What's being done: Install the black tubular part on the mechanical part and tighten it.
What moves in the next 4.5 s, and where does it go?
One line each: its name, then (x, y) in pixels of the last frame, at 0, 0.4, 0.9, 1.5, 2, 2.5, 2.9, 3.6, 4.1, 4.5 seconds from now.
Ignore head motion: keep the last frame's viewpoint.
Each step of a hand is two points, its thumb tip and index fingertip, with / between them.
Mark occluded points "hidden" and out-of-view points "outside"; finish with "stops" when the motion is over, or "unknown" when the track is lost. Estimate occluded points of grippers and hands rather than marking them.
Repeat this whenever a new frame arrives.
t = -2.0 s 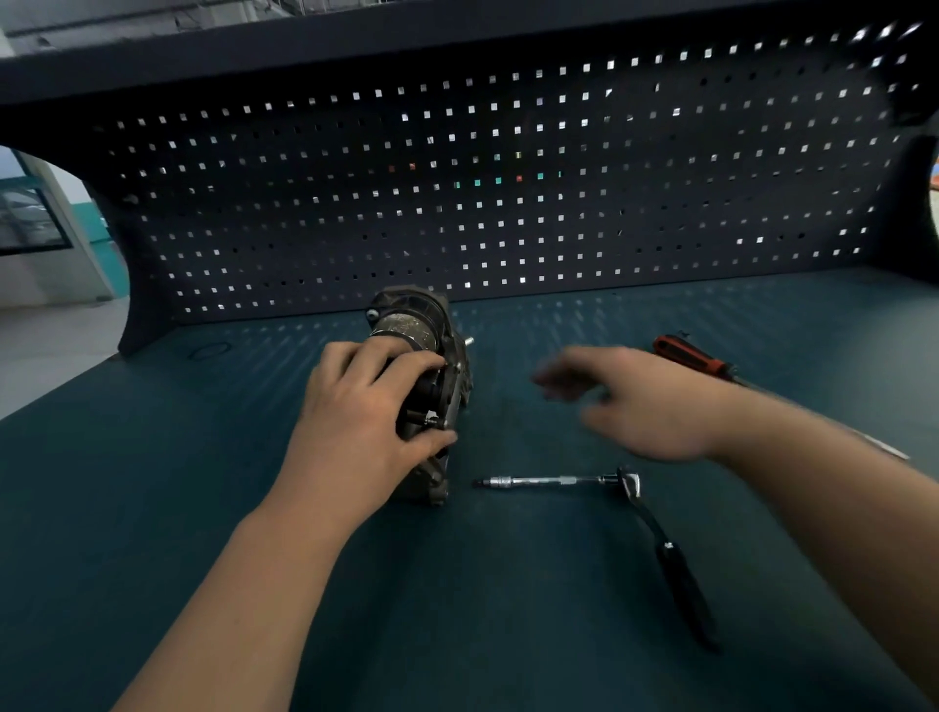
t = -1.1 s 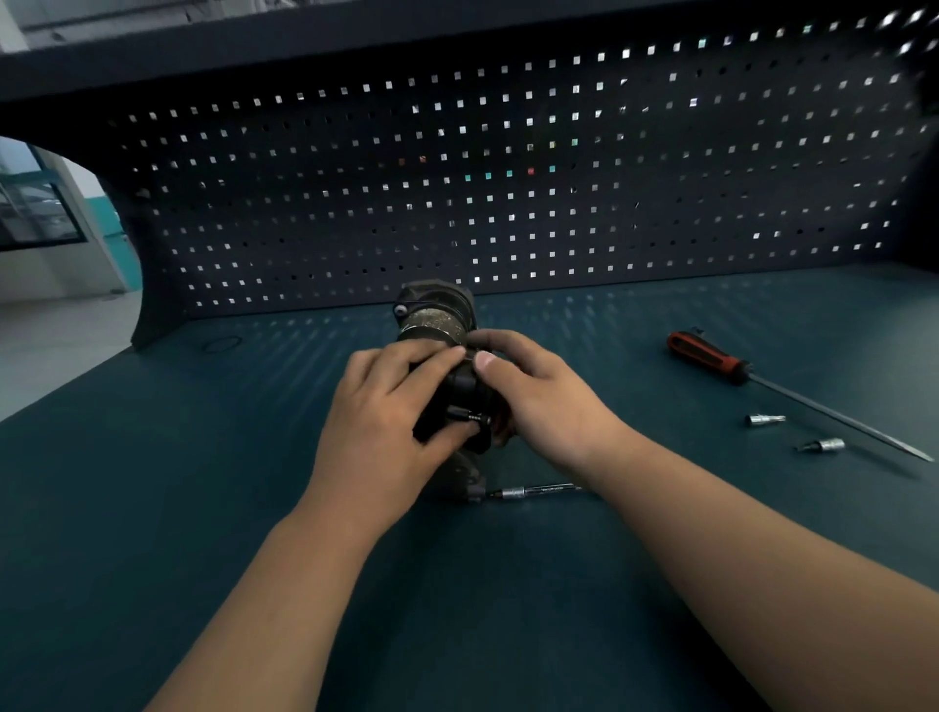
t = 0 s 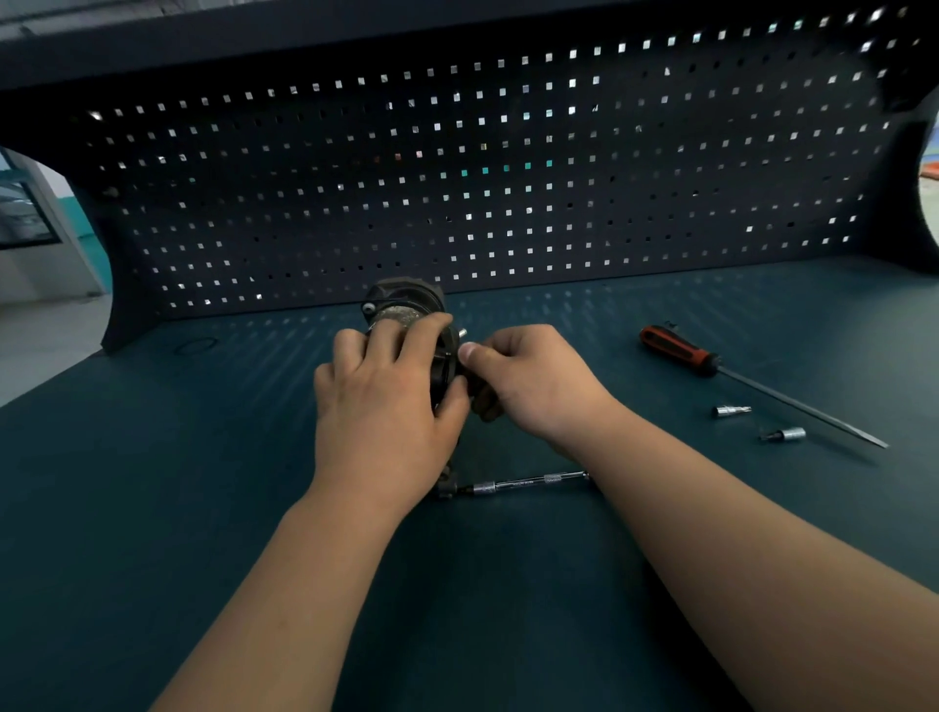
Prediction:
metal compressor assembly: (415, 376) (414, 376) (413, 377) (417, 384) (416, 383) (412, 380) (412, 378) (405, 383) (398, 390) (398, 390)
black tubular part: (445, 374) (442, 373) (439, 375) (437, 380) (438, 386) (431, 376) (431, 374) (485, 436) (487, 505) (473, 491)
small silver screw: hidden hidden hidden hidden (430, 412) hidden hidden (491, 419) (477, 472) (465, 514)
left hand: (456, 377)/(434, 315) (460, 375)/(432, 315) (463, 378)/(430, 317) (432, 400)/(435, 332) (422, 420)/(431, 350) (464, 369)/(432, 351) (459, 374)/(432, 349) (447, 430)/(399, 329) (531, 550)/(473, 520) (477, 513)/(460, 480)
right hand: (461, 343)/(471, 384) (456, 351)/(466, 380) (463, 365)/(463, 353) (543, 372)/(540, 349) (447, 402)/(473, 441) (452, 408)/(460, 435) (446, 396)/(474, 437) (508, 370)/(501, 371) (496, 413)/(511, 439) (467, 425)/(497, 476)

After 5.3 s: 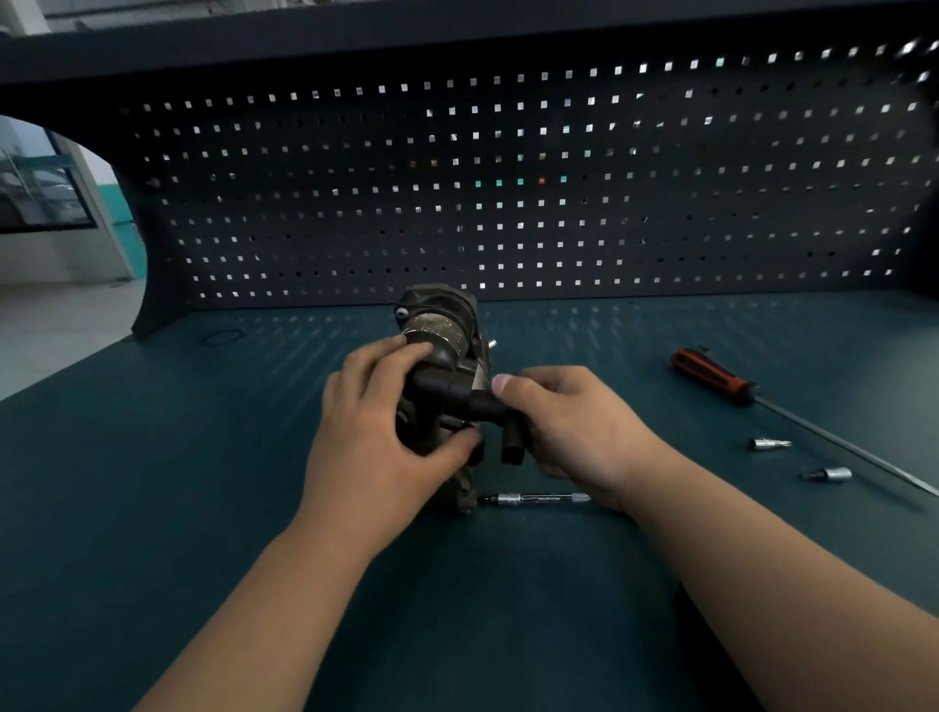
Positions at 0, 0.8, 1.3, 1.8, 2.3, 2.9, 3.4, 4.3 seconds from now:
black tubular part: (496, 415) (473, 406) (463, 406) (436, 407) (458, 405) (466, 403) (460, 405) (481, 403)
left hand: (477, 436)/(437, 340) (494, 469)/(449, 343) (484, 427)/(432, 349) (455, 413)/(400, 356) (478, 418)/(418, 360) (478, 423)/(424, 360) (497, 437)/(429, 351) (497, 441)/(434, 351)
right hand: (492, 379)/(503, 423) (482, 375)/(486, 410) (465, 381)/(470, 405) (465, 386)/(461, 419) (521, 406)/(510, 416) (489, 380)/(481, 378) (483, 370)/(489, 377) (497, 355)/(500, 409)

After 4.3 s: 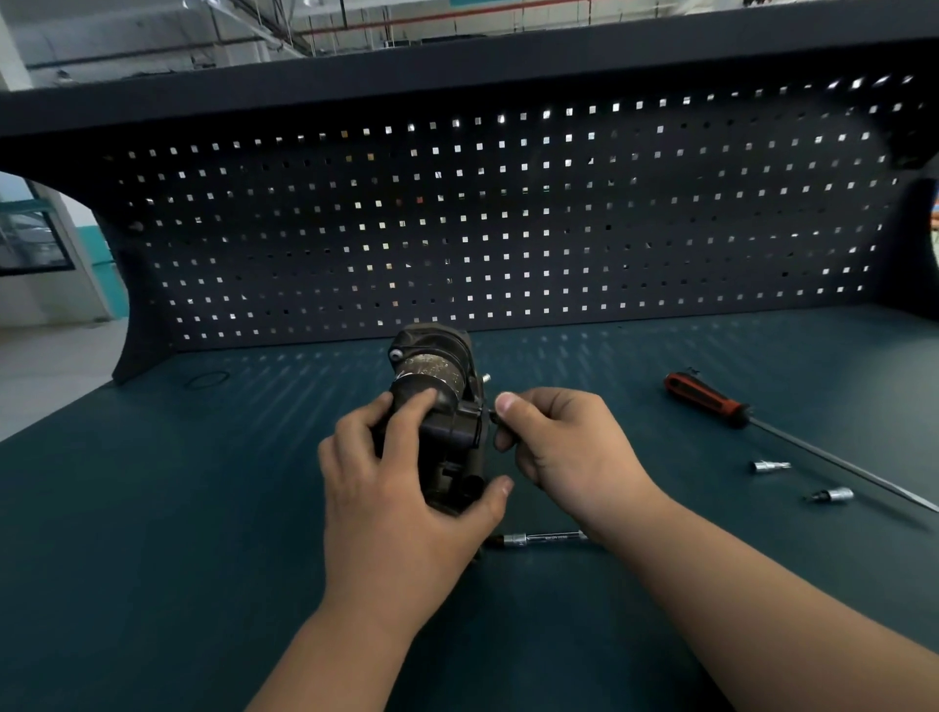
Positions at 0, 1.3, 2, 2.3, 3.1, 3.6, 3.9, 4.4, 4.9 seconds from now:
left hand: (502, 484)/(433, 392) (519, 503)/(466, 396) (589, 589)/(537, 586) (535, 590)/(511, 588) (457, 485)/(478, 499) (412, 468)/(389, 424) (444, 482)/(399, 418) (498, 509)/(441, 397) (455, 489)/(419, 402)
right hand: (496, 392)/(503, 449) (502, 383)/(519, 442) (545, 543)/(527, 511) (512, 583)/(531, 575) (497, 471)/(489, 501) (496, 479)/(485, 472) (500, 479)/(489, 481) (498, 465)/(496, 492) (475, 457)/(474, 518)

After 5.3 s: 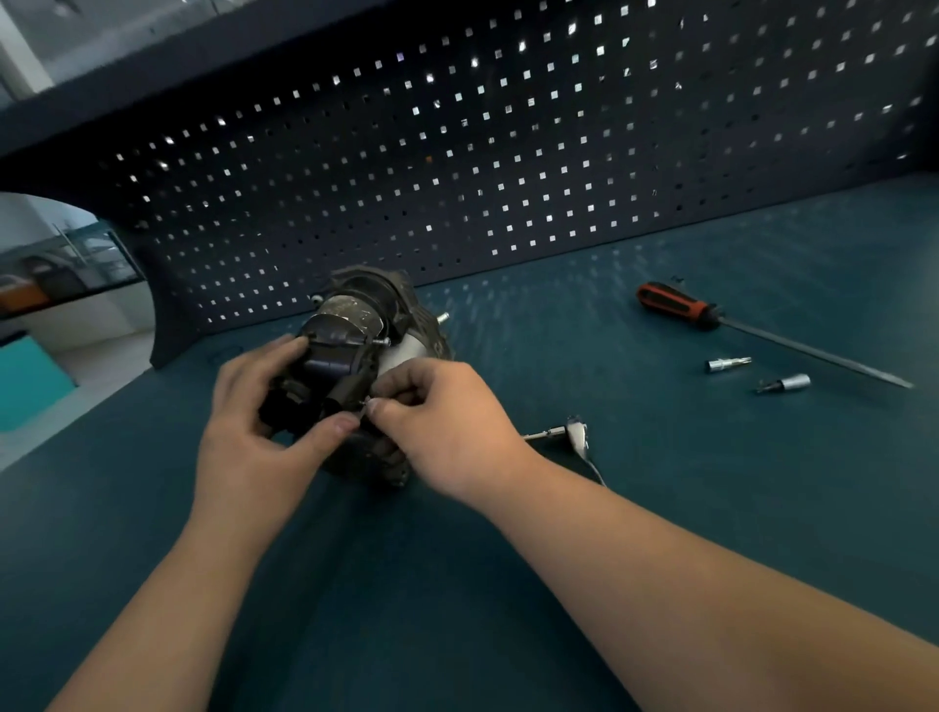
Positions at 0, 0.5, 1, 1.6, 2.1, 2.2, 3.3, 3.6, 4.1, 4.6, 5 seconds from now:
metal compressor assembly: (355, 376) (354, 375) (354, 375) (353, 376) (361, 371) (363, 372) (362, 340) (363, 339) (364, 345) (347, 381) (347, 381)
ratchet wrench with extension: (578, 437) (578, 437) (578, 437) (578, 437) (616, 450) (616, 446) (649, 379) (658, 380) (657, 394) (634, 401) (625, 393)
left hand: (346, 421)/(312, 340) (353, 421)/(307, 341) (343, 418)/(304, 342) (343, 421)/(301, 337) (399, 424)/(307, 335) (386, 429)/(303, 338) (398, 336)/(389, 320) (396, 344)/(386, 325) (397, 346)/(386, 328) (488, 375)/(510, 411) (443, 348)/(476, 350)
right hand: (365, 402)/(370, 403) (364, 384)/(373, 432) (357, 398)/(365, 412) (358, 397)/(374, 432) (567, 453)/(501, 454) (561, 456)/(529, 450) (544, 366)/(546, 358) (543, 369)/(553, 357) (544, 387)/(552, 374) (545, 337)/(538, 381) (580, 355)/(523, 360)

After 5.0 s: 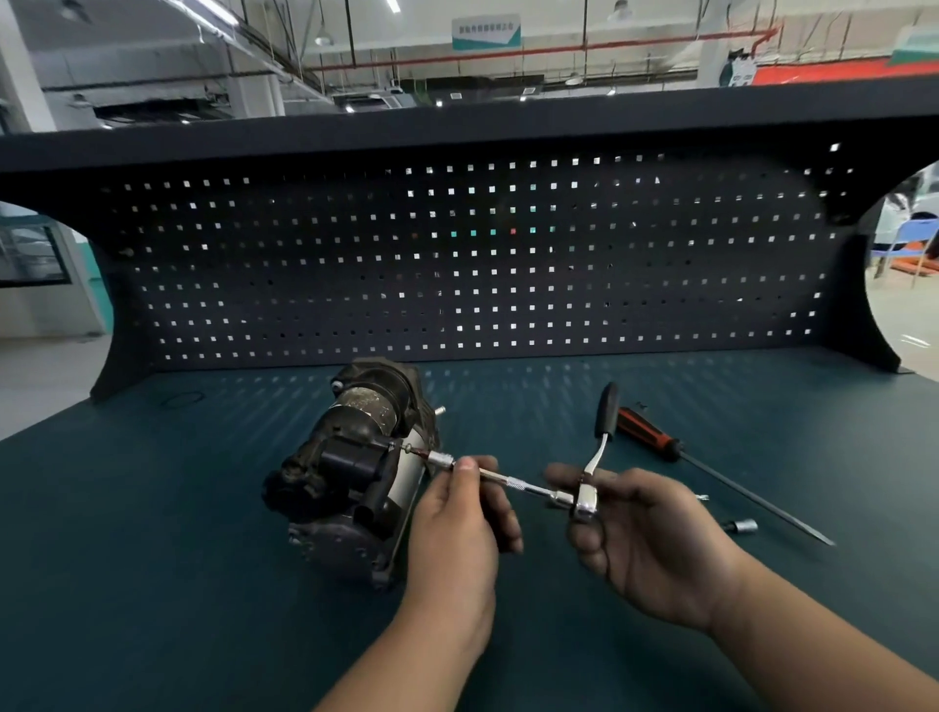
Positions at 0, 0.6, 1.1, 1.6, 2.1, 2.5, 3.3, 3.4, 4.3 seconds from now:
ratchet wrench with extension: (584, 499) (590, 494) (593, 489) (587, 499) (566, 519) (570, 508) (557, 528) (551, 530) (570, 500)
left hand: (462, 458)/(496, 466) (462, 456)/(498, 463) (467, 450)/(499, 461) (466, 458)/(495, 469) (483, 467)/(508, 459) (477, 461)/(500, 483) (391, 472)/(330, 405) (390, 497)/(325, 410) (389, 482)/(349, 433)
right hand: (587, 486)/(535, 481) (616, 520)/(550, 479) (615, 499)/(567, 477) (552, 508)/(556, 469) (550, 486)/(542, 515) (553, 475)/(547, 498) (543, 493)/(530, 537) (538, 501)/(523, 522) (558, 459)/(535, 497)

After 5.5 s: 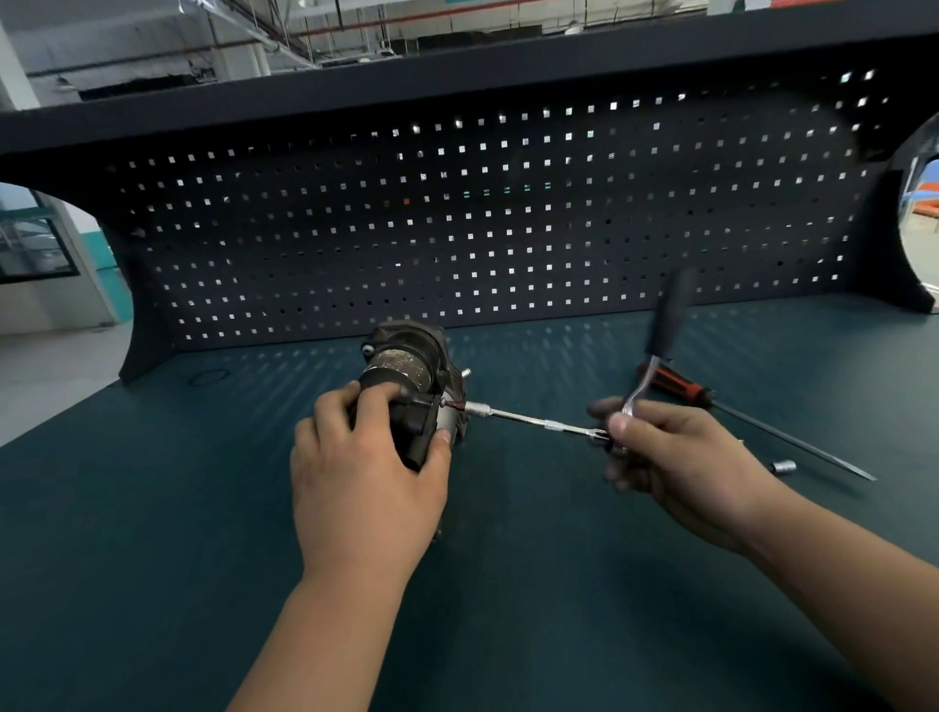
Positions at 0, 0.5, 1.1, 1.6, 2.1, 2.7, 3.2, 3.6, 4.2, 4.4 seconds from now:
ratchet wrench with extension: (616, 436) (615, 439) (614, 453) (625, 479) (620, 486) (621, 477) (605, 517) (620, 471) (603, 492) (595, 500)
small silver screw: hidden hidden hidden (433, 460) (434, 461) (434, 460) (431, 460) (426, 462) (416, 466) (409, 467)
left hand: (443, 437)/(396, 395) (444, 437)/(400, 395) (447, 447)/(400, 383) (470, 487)/(390, 381) (449, 480)/(388, 385) (449, 474)/(389, 381) (470, 483)/(416, 389) (556, 495)/(518, 504) (490, 461)/(520, 456) (484, 475)/(516, 466)
right hand: (602, 426)/(587, 435) (597, 438)/(589, 436) (600, 424)/(582, 446) (607, 463)/(607, 486) (603, 471)/(597, 487) (599, 493)/(583, 478) (586, 471)/(575, 518) (602, 435)/(585, 463) (584, 465)/(576, 495) (572, 479)/(563, 491)

